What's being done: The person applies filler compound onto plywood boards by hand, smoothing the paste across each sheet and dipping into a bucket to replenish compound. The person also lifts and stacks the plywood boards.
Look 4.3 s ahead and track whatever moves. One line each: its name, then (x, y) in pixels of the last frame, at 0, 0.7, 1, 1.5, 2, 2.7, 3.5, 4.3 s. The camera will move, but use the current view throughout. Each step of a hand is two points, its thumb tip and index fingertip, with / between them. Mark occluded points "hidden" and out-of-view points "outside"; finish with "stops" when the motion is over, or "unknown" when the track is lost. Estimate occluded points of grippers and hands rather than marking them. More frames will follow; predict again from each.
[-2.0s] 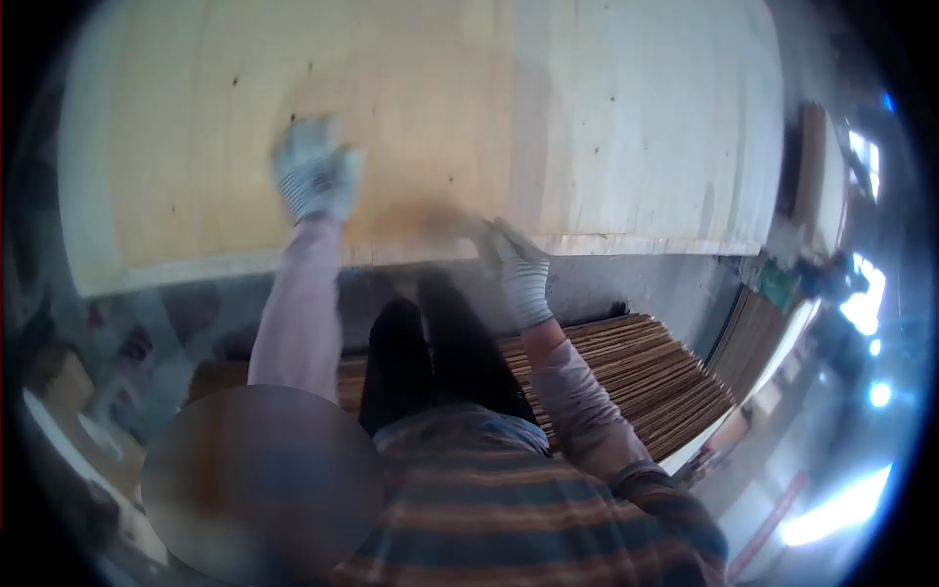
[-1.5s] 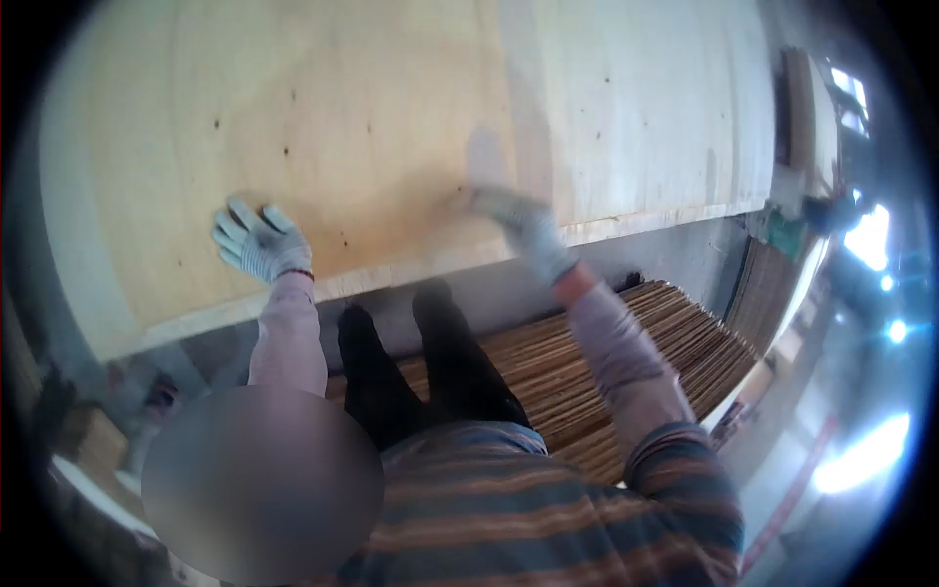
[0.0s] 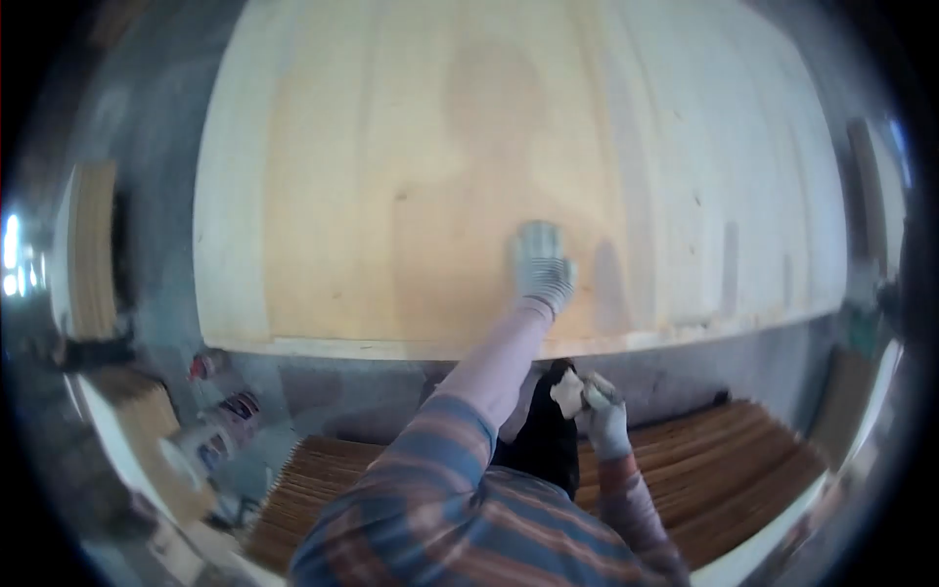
putty scraper loaded with filler: (572, 390) (228, 124) (279, 78) (238, 321) (232, 144) (243, 336) (204, 332) (460, 332)
left hand: (558, 260)/(543, 233) (216, 263)/(203, 262) (217, 261)/(204, 259) (219, 253)/(204, 253) (197, 255)/(193, 256) (197, 253)/(192, 250) (202, 255)/(196, 242) (229, 240)/(222, 220)
right hand: (592, 385)/(584, 375) (229, 115)/(230, 111) (275, 75)/(283, 71) (240, 319)/(234, 310) (232, 138)/(234, 134) (245, 340)/(242, 327) (205, 337)/(202, 321) (469, 340)/(482, 337)

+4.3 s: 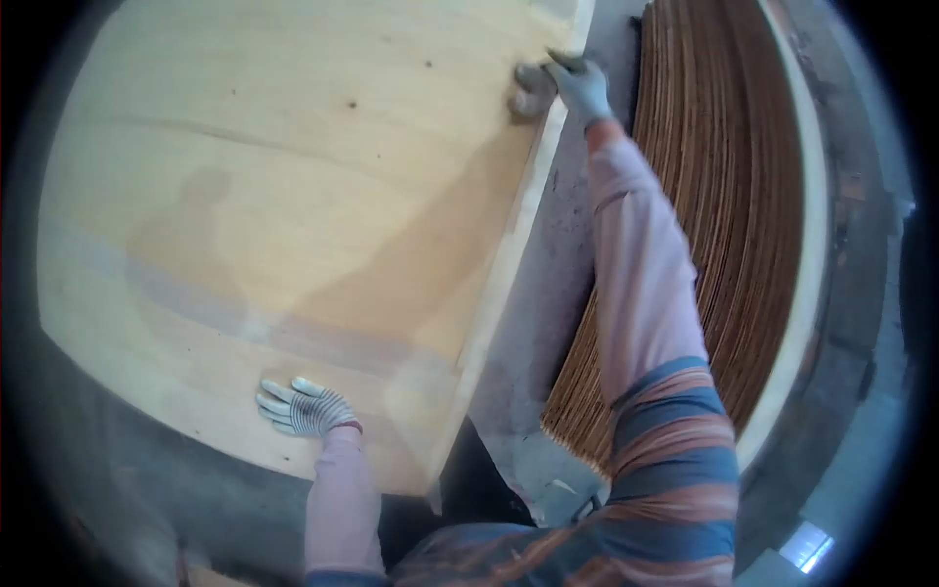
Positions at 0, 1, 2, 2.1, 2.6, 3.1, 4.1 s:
putty scraper loaded with filler: (534, 85) outside (457, 312) (464, 362) (559, 563) (542, 523) outside
large pale plywood sheet: (315, 161) (315, 161) (255, 319) (251, 304) (377, 221) (470, 316) (604, 405)
left hand: (293, 378)/(261, 382) (305, 526)/(283, 514) (345, 477)/(344, 492) (348, 475)/(352, 492) (334, 427)/(343, 420) (374, 446)/(380, 451) (220, 448)/(231, 441)
right hand: (549, 70)/(547, 66) outside (461, 321)/(454, 299) (462, 366)/(449, 348) (561, 568)/(560, 560) (543, 531)/(549, 519) outside

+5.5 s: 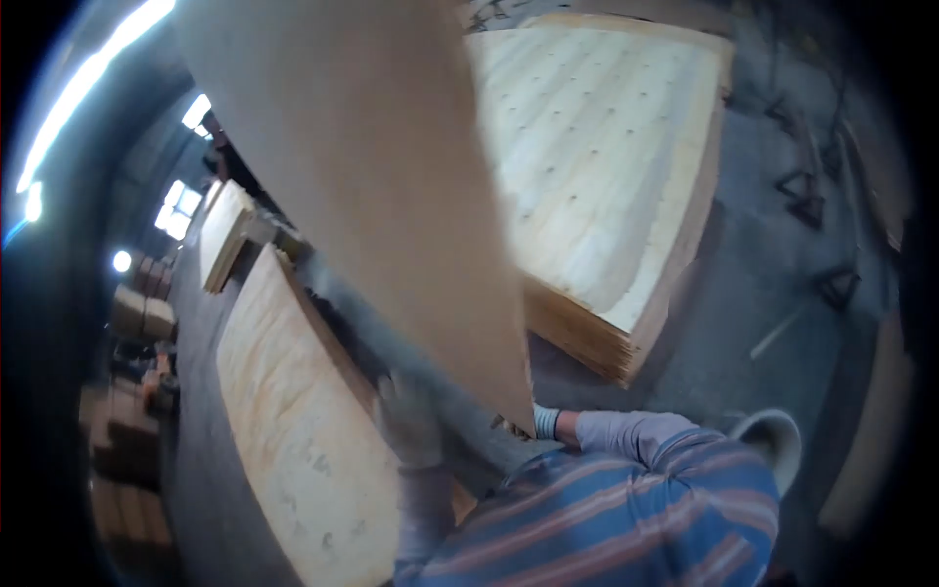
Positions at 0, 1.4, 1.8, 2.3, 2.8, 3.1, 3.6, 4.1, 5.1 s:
putty scraper loaded with filler: (509, 427) (753, 457) (762, 446) (771, 434) (784, 416) (688, 128) (650, 112) (533, 241) (465, 65)
large pale plywood sheet: (359, 169) (468, 137) stops
left hand: (376, 404)/(386, 381) (567, 258)/(560, 263) (554, 260)/(544, 268) (583, 255)/(555, 267) (549, 270)/(520, 258) (473, 193)/(467, 179) (482, 185)/(472, 172) (480, 188)/(479, 172) (365, 145)/(361, 137)
right hand: (500, 399)/(488, 424) (744, 468)/(747, 464) (764, 445)/(764, 444) (730, 450)/(732, 445) (798, 420)/(800, 412) (701, 122)/(701, 114) (647, 108)/(649, 109) (529, 248)/(538, 239) (461, 62)/(467, 62)

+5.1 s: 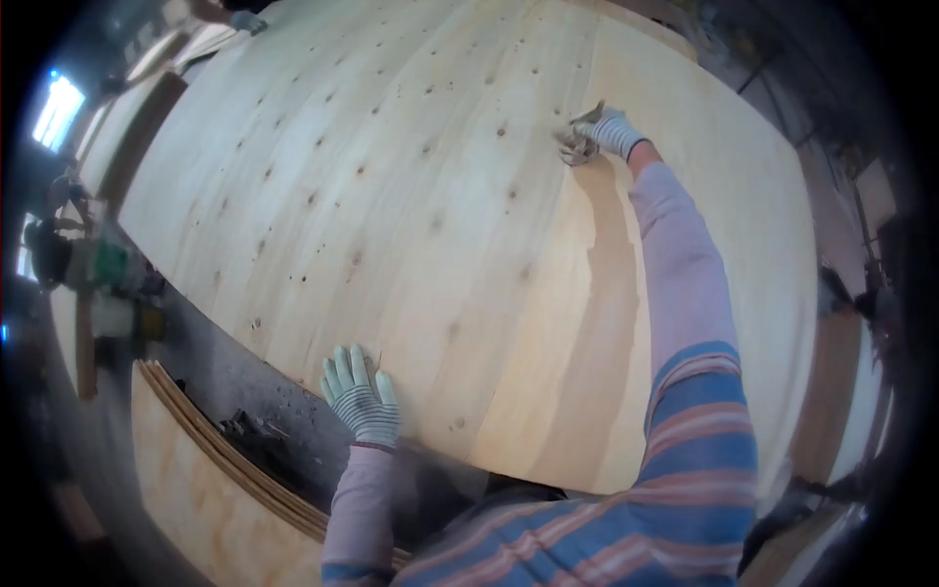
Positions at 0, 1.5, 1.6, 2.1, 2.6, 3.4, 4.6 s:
putty scraper loaded with filler: (578, 138) (273, 375) (269, 359) (201, 312) (212, 93) (156, 253) (115, 228)
left hand: (382, 377)/(355, 350) (239, 301)/(238, 273) (204, 271)/(200, 247) (185, 256)/(182, 235) (153, 210)/(152, 197) (158, 213)/(155, 199) (131, 202)/(137, 202)
right hand: (577, 131)/(576, 127) (276, 372)/(287, 361) (263, 349)/(276, 339) (199, 320)/(203, 307) (216, 80)/(212, 85) (156, 255)/(157, 245) (115, 223)/(120, 217)

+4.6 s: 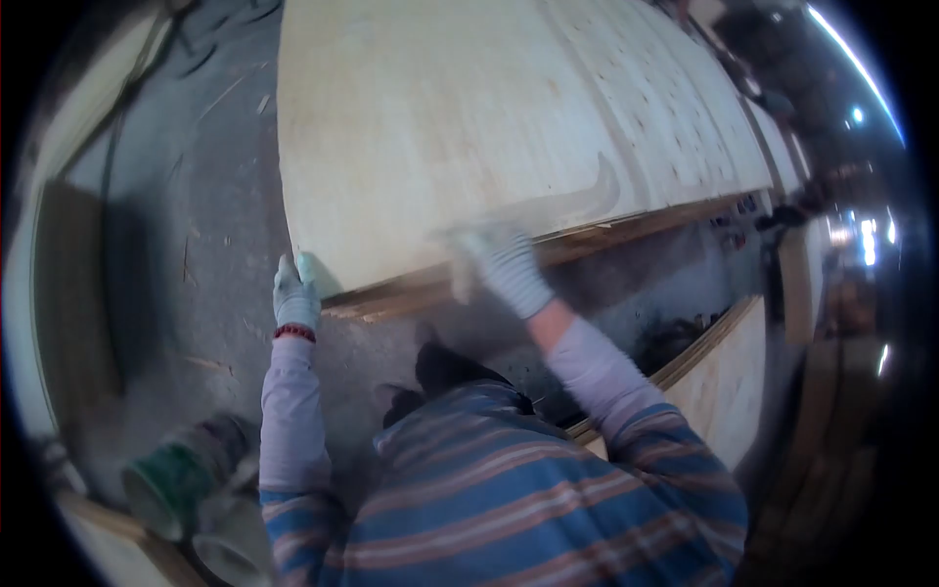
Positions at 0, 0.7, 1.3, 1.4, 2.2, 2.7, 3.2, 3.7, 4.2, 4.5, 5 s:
putty scraper loaded with filler: (458, 257) (522, 211) (302, 388) (322, 475) outside (262, 543) (245, 558) outside (558, 580) (618, 558) (622, 515)
left hand: (299, 254)/(288, 257) (297, 241)/(287, 234) (262, 305)/(270, 296) (255, 319)/(260, 312) (332, 470)/(334, 459) (323, 484)/(326, 470) (338, 471)/(338, 457) (505, 487)/(522, 488) (617, 456)/(630, 451) (625, 457)/(638, 450) (625, 456)/(637, 448)
right hand: (466, 242)/(460, 223) (526, 219)/(524, 204) (303, 406)/(315, 394) (316, 486)/(326, 475) outside (268, 547)/(269, 546) (244, 560)/(251, 564) outside outside (615, 568)/(614, 567) (621, 523)/(619, 522)

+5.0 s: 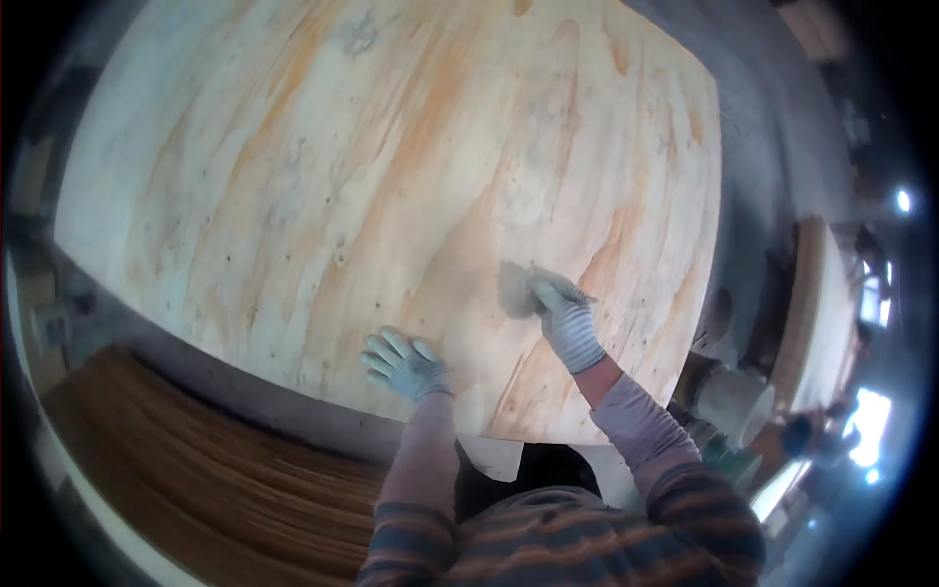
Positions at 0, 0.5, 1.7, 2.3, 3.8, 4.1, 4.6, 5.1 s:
putty scraper loaded with filler: (519, 288) (470, 101) (337, 330) (180, 345) (83, 270) (87, 245) (51, 231) (96, 99)
left hand: (416, 342)/(384, 332) (286, 257)/(259, 248) (209, 300)/(190, 287) (147, 253)/(149, 239) (71, 233)/(67, 228) (72, 237)/(68, 231) (55, 206)/(56, 202) (64, 210)/(66, 212)
right hand: (540, 284)/(534, 271) (482, 105)/(483, 90) (352, 316)/(359, 304) (180, 350)/(187, 346) (83, 263)/(88, 258) (85, 256)/(84, 250) (49, 229)/(55, 223) (94, 97)/(98, 90)

